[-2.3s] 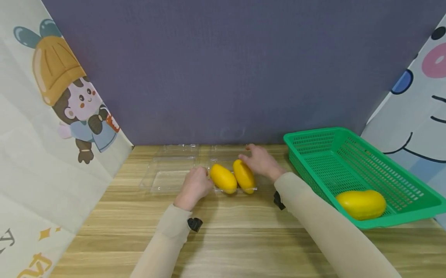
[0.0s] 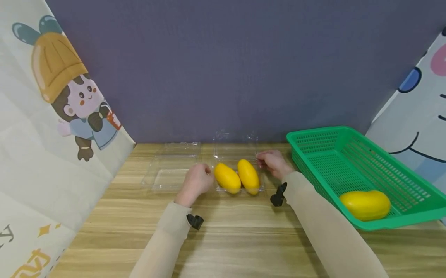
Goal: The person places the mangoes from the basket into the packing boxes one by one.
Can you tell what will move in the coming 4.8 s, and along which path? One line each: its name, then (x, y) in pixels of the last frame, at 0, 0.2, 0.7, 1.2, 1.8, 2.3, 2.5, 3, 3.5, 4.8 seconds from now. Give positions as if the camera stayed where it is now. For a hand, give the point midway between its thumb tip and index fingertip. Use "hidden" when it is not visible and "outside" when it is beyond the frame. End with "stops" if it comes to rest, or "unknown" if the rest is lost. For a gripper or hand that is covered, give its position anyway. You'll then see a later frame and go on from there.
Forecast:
clear plastic clamshell box: (238, 165) (238, 164) (237, 164) (237, 162) (236, 160) (236, 161) (237, 161) (238, 164) (238, 175) (238, 176)
left hand: (213, 176) (213, 173) (215, 161) (215, 152) (214, 149) (211, 143) (212, 144) (212, 147) (212, 162) (209, 177)
right hand: (259, 156) (260, 156) (260, 156) (259, 156) (260, 156) (260, 157) (260, 157) (265, 149) (266, 159) (265, 172)

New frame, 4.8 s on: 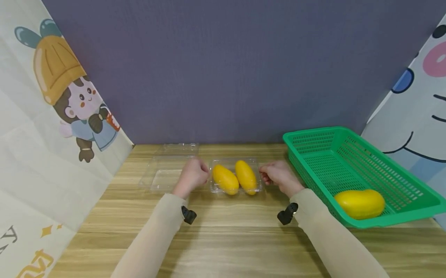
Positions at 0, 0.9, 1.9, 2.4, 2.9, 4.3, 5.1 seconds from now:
clear plastic clamshell box: (236, 176) (236, 177) (236, 177) (235, 177) (236, 177) (238, 172) (241, 163)
small plump yellow mango: (225, 179) (225, 179) (225, 179) (225, 179) (225, 179) (229, 174) (232, 165)
small slender yellow mango: (246, 178) (246, 178) (246, 178) (246, 178) (246, 178) (249, 173) (251, 163)
left hand: (207, 177) (211, 193) (215, 194) (215, 193) (215, 193) (218, 186) (222, 176)
right hand: (262, 172) (262, 173) (263, 174) (264, 177) (265, 188) (265, 188) (267, 176)

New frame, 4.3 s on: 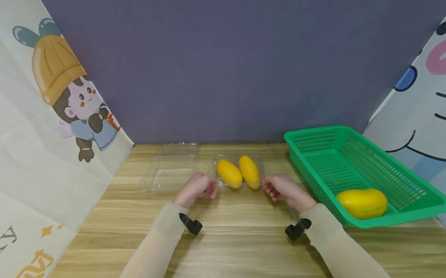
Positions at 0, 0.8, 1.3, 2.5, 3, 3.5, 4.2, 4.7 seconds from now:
clear plastic clamshell box: (238, 171) (242, 163) (245, 160) (252, 157) stops
small plump yellow mango: (229, 174) (233, 164) (236, 161) (243, 159) stops
small slender yellow mango: (249, 172) (252, 163) (255, 159) (262, 157) stops
left hand: (218, 186) (223, 176) (228, 171) (229, 171) (208, 168) (177, 164) (156, 159) (147, 167)
right hand: (266, 187) (268, 176) (271, 172) (278, 169) stops

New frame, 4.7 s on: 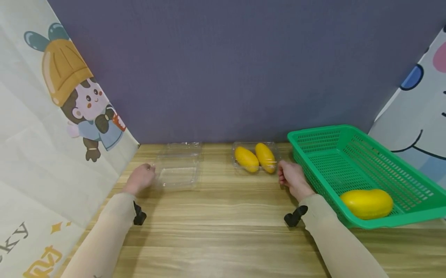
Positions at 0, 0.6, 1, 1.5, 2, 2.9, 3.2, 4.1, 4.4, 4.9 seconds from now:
clear plastic clamshell box: (178, 166) (177, 166) (178, 166) (182, 167) (192, 170) (200, 171) (201, 171) (204, 172) stops
left hand: (151, 167) (154, 172) (155, 172) (158, 173) (167, 174) (177, 177) (178, 177) (180, 177) stops
right hand: (282, 169) (282, 167) (287, 169) (282, 168) (280, 170) (314, 154) (326, 157) (353, 175) (352, 182) (352, 196)

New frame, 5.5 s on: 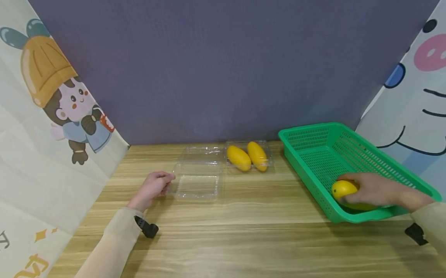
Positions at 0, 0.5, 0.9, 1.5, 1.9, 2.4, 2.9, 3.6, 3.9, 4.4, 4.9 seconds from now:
large yellow mango: (354, 195) (357, 189) (359, 186) (363, 184) (362, 184) (363, 187) (365, 185) (365, 185) (366, 184) (360, 177) (350, 170)
right hand: (343, 191) (347, 178) (346, 174) (353, 167) (351, 168) (351, 173) (353, 171) (354, 175) (355, 173) (350, 167) (342, 160)

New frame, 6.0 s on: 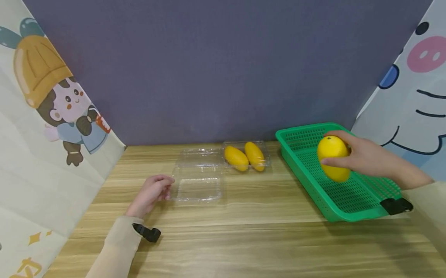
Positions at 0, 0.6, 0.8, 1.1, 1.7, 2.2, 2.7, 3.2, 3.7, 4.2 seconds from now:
large yellow mango: (334, 159) (325, 154) (319, 152) (309, 149) (293, 144) (276, 142) (258, 145) (245, 149) (230, 155) (219, 161)
right hand: (328, 150) (319, 144) (312, 143) (302, 140) (284, 135) (267, 133) (249, 135) (235, 141) (219, 150) (206, 155)

